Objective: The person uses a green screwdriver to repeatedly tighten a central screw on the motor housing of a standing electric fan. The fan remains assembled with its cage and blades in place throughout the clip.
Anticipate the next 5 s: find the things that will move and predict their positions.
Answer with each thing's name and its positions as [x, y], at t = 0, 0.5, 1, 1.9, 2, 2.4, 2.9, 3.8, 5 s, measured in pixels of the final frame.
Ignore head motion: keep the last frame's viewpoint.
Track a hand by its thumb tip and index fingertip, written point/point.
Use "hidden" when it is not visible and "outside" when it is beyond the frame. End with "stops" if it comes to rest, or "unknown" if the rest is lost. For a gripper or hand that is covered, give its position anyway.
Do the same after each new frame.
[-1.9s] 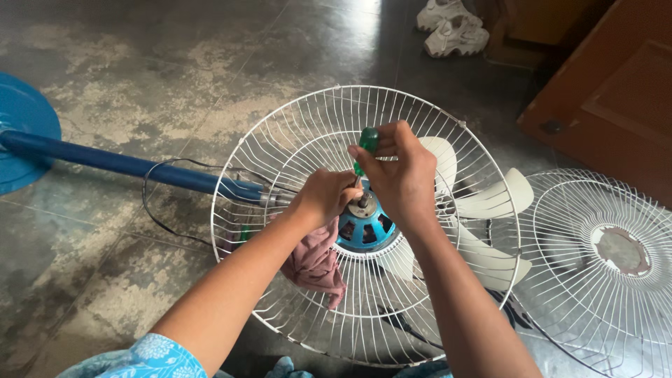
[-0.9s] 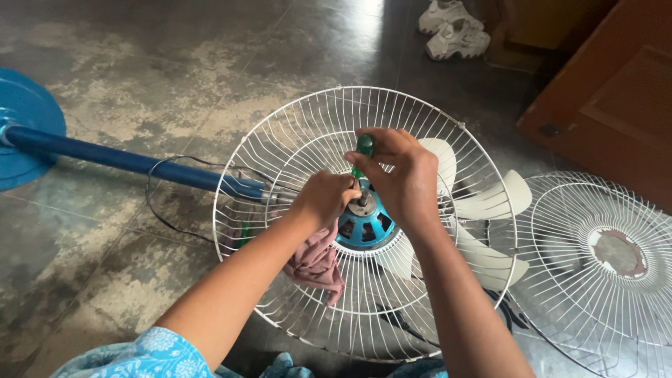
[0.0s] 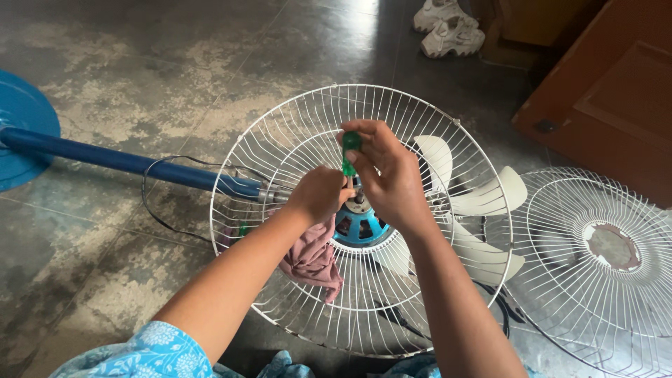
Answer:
green-handled screwdriver: [350, 159] [347, 157] [350, 157] [361, 165] [363, 162] [374, 164] [431, 180] hidden [370, 245]
left hand: [354, 196]/[338, 197] [353, 198]/[334, 202] [346, 196]/[342, 182] [365, 186]/[350, 180] [366, 185]/[349, 176] [365, 177]/[369, 167] [348, 184]/[354, 171] [334, 203]/[341, 193] [343, 200]/[336, 197]
right hand: [348, 153]/[345, 128] [343, 151]/[340, 126] [346, 153]/[341, 124] [356, 157]/[356, 131] [361, 157]/[368, 115] [366, 157]/[387, 128] [460, 156]/[471, 143] [383, 228]/[371, 207] [380, 247]/[373, 232]

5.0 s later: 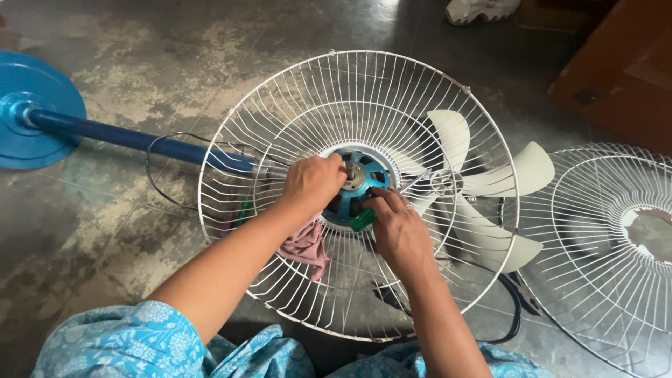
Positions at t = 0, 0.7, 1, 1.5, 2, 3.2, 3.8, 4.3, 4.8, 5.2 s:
green-handled screwdriver: [366, 217] [368, 218] [368, 217] [368, 206] [312, 216] [330, 184] [427, 136] [419, 141] [409, 147] [406, 155]
blue pedestal fan with white wire cage: [354, 185] [354, 184] [353, 184] [356, 181] [356, 181] [356, 181] [346, 173] [348, 167] [349, 169] [349, 174]
left hand: [343, 173]/[336, 169] [332, 174]/[330, 166] [309, 162]/[307, 168] [300, 169]/[315, 170] [265, 143]/[276, 137] [272, 132]/[264, 136] [354, 175]/[337, 147] [348, 175]/[342, 148] [353, 168]/[346, 153] [353, 176]/[343, 155]
right hand: [377, 220]/[369, 204] [380, 220]/[371, 203] [379, 220]/[371, 203] [381, 201]/[370, 188] [332, 210]/[308, 191] [337, 182]/[314, 163] [429, 140]/[446, 125] [419, 148]/[435, 132] [407, 152]/[423, 136] [406, 160]/[419, 141]

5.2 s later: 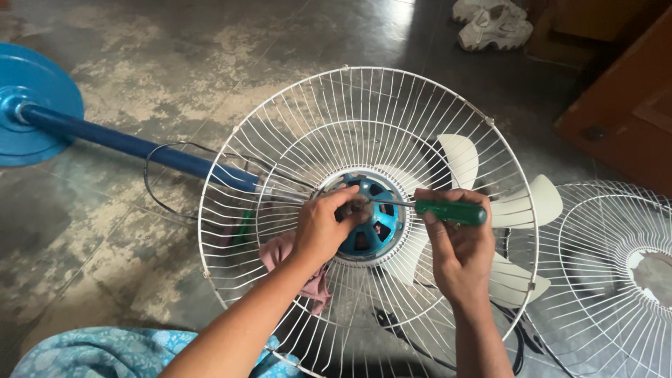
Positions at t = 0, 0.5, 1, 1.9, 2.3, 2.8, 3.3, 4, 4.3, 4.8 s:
green-handled screwdriver: [430, 209] [423, 223] [421, 228] [386, 200] [388, 206] [388, 226] [366, 224] [323, 243] [347, 217] [365, 177]
blue pedestal fan with white wire cage: [362, 214] [360, 223] [359, 224] [357, 224] [357, 225] [354, 232] [341, 248] [348, 254] [354, 241] [360, 223]
left hand: [366, 216]/[357, 193] [364, 224]/[356, 196] [362, 225]/[353, 210] [360, 228]/[349, 214] [356, 235]/[347, 221] [345, 233]/[356, 206] [355, 244]/[382, 210] [346, 263]/[360, 237] [370, 237]/[378, 216] [376, 188]/[385, 168]
right hand: [429, 214]/[446, 197] [424, 230]/[437, 214] [419, 234]/[432, 220] [379, 207]/[381, 186] [383, 219]/[378, 201] [382, 234]/[384, 217] [367, 244]/[358, 222] [345, 276]/[367, 225] [352, 259]/[373, 209] [342, 234]/[376, 192]

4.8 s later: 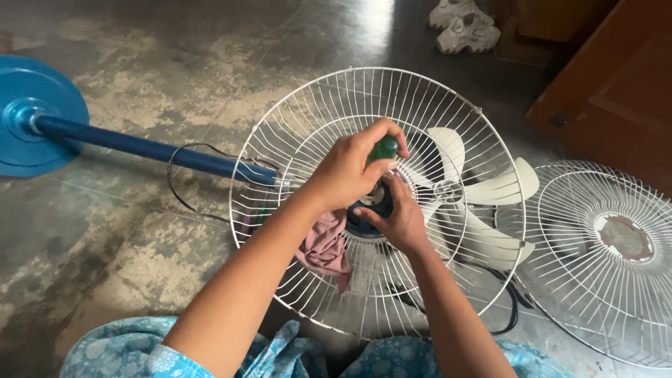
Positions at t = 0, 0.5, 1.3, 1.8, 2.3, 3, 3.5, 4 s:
green-handled screwdriver: [382, 153] [393, 139] [384, 135] [391, 136] [391, 137] [395, 134] [395, 135] [380, 138]
left hand: [392, 162]/[399, 145] [411, 148]/[404, 124] [392, 136]/[401, 115] [400, 135]/[403, 118] [404, 137]/[402, 118] [411, 133]/[406, 111] [405, 135]/[413, 117] [387, 134]/[390, 118]
right hand: [356, 214]/[382, 175] [356, 206]/[385, 173] [354, 207]/[384, 173] [355, 211]/[382, 177] [355, 213]/[383, 179] [355, 213]/[383, 180] [370, 206]/[384, 170] [370, 206]/[384, 171]

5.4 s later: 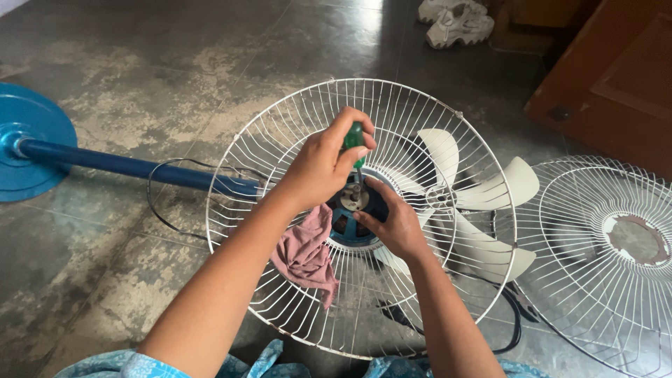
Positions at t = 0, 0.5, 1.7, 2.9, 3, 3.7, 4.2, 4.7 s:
green-handled screwdriver: [356, 150] [348, 153] [357, 145] [342, 132] [339, 129] [343, 140] [349, 142] [349, 144]
left hand: [364, 149]/[367, 129] [357, 151]/[352, 132] [370, 148]/[360, 124] [354, 127]/[342, 106] [351, 125]/[335, 103] [352, 145]/[348, 121] [362, 149]/[357, 126] [362, 150]/[356, 128]

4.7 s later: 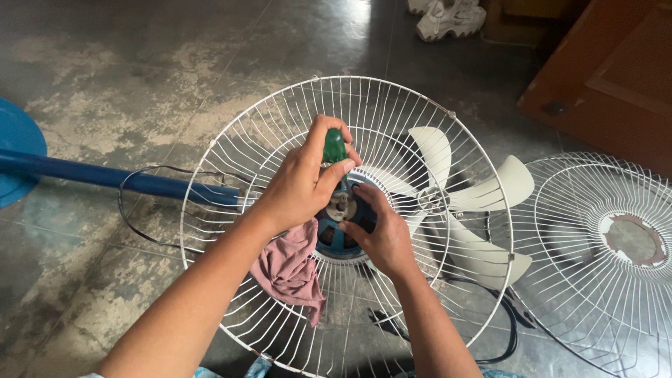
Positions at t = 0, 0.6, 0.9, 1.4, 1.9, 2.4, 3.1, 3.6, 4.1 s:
green-handled screwdriver: [336, 155] [337, 155] [345, 161] [341, 165] [358, 168] [362, 152] [353, 152] [367, 148] [363, 147]
blue pedestal fan with white wire cage: [342, 213] [342, 214] [344, 215] [344, 215] [339, 219] [346, 217] [346, 194] [348, 210] [348, 208]
left hand: [350, 162]/[343, 138] [352, 161]/[345, 138] [362, 169]/[355, 148] [360, 173]/[351, 151] [372, 175]/[367, 147] [365, 175]/[354, 169] [360, 167]/[356, 157] [367, 219]/[358, 176] [375, 220]/[358, 171]
right hand: [340, 228]/[362, 186] [340, 228]/[363, 186] [340, 228]/[361, 187] [340, 229]/[362, 190] [346, 222]/[359, 185] [354, 156]/[346, 137] [343, 159]/[335, 131] [374, 119]/[364, 111] [374, 110]/[367, 116]

